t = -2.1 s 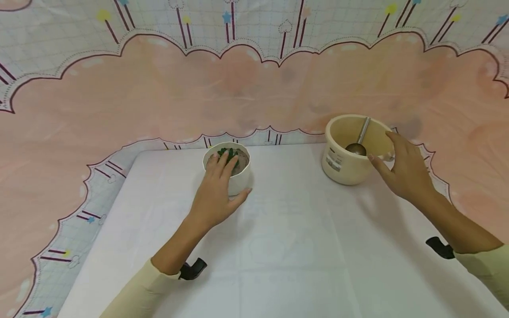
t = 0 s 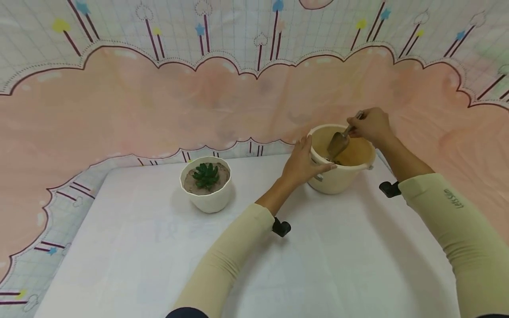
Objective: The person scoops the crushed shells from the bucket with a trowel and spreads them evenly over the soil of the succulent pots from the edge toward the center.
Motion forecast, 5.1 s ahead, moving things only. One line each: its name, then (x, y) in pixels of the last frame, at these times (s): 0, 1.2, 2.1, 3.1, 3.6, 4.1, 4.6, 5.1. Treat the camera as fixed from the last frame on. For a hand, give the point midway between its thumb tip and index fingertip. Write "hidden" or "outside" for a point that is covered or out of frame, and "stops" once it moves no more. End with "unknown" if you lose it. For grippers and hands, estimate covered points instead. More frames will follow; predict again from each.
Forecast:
metal scoop trowel: (340, 141) (340, 151) (332, 151) (326, 152) (333, 158) (333, 159) (337, 157) (343, 155)
right hand: (342, 123) (341, 137) (334, 138) (320, 142) (327, 147) (328, 148) (335, 143) (342, 139)

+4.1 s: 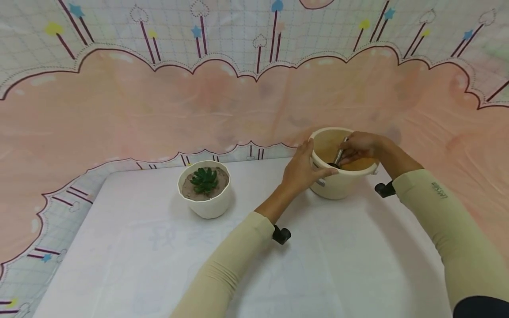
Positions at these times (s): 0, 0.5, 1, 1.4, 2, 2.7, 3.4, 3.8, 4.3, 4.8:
metal scoop trowel: (336, 163) (339, 160) (345, 159) (346, 156) (342, 152) (339, 145) (349, 136) (353, 136) (347, 133) (312, 124)
crushed shells: hidden (336, 165) (341, 163) (340, 161) (335, 157) (332, 149) (342, 137) (346, 135) (339, 133) (304, 125)
right hand: (331, 151) (337, 146) (345, 142) (348, 138) (348, 136) (353, 132) (368, 129) (371, 131) (364, 128) (329, 118)

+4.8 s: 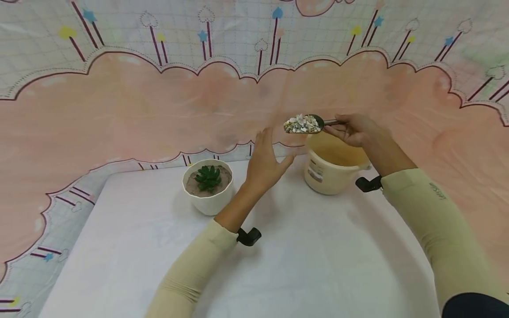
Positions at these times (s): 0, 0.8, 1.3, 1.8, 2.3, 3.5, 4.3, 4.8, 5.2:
metal scoop trowel: (309, 124) (250, 140) (245, 155) (243, 160) (242, 158) stops
crushed shells: (302, 125) (243, 143) (239, 157) (237, 163) (237, 161) stops
left hand: (277, 139) (207, 162) (195, 180) (194, 182) unknown
right hand: (325, 118) (268, 131) (262, 141) (259, 145) (257, 142) (255, 138) stops

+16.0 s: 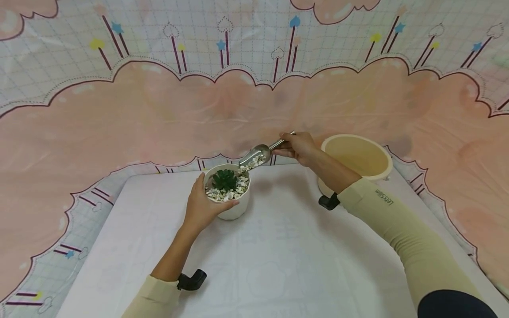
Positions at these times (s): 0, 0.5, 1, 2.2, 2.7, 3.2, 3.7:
metal scoop trowel: (258, 155) (257, 156) (258, 155) (259, 157) (315, 144) (349, 144) (346, 152)
left hand: (216, 186) (216, 185) (215, 185) (212, 185) (235, 167) (303, 163) (331, 159)
right hand: (275, 135) (273, 135) (275, 134) (270, 133) (335, 123) (360, 121) (344, 134)

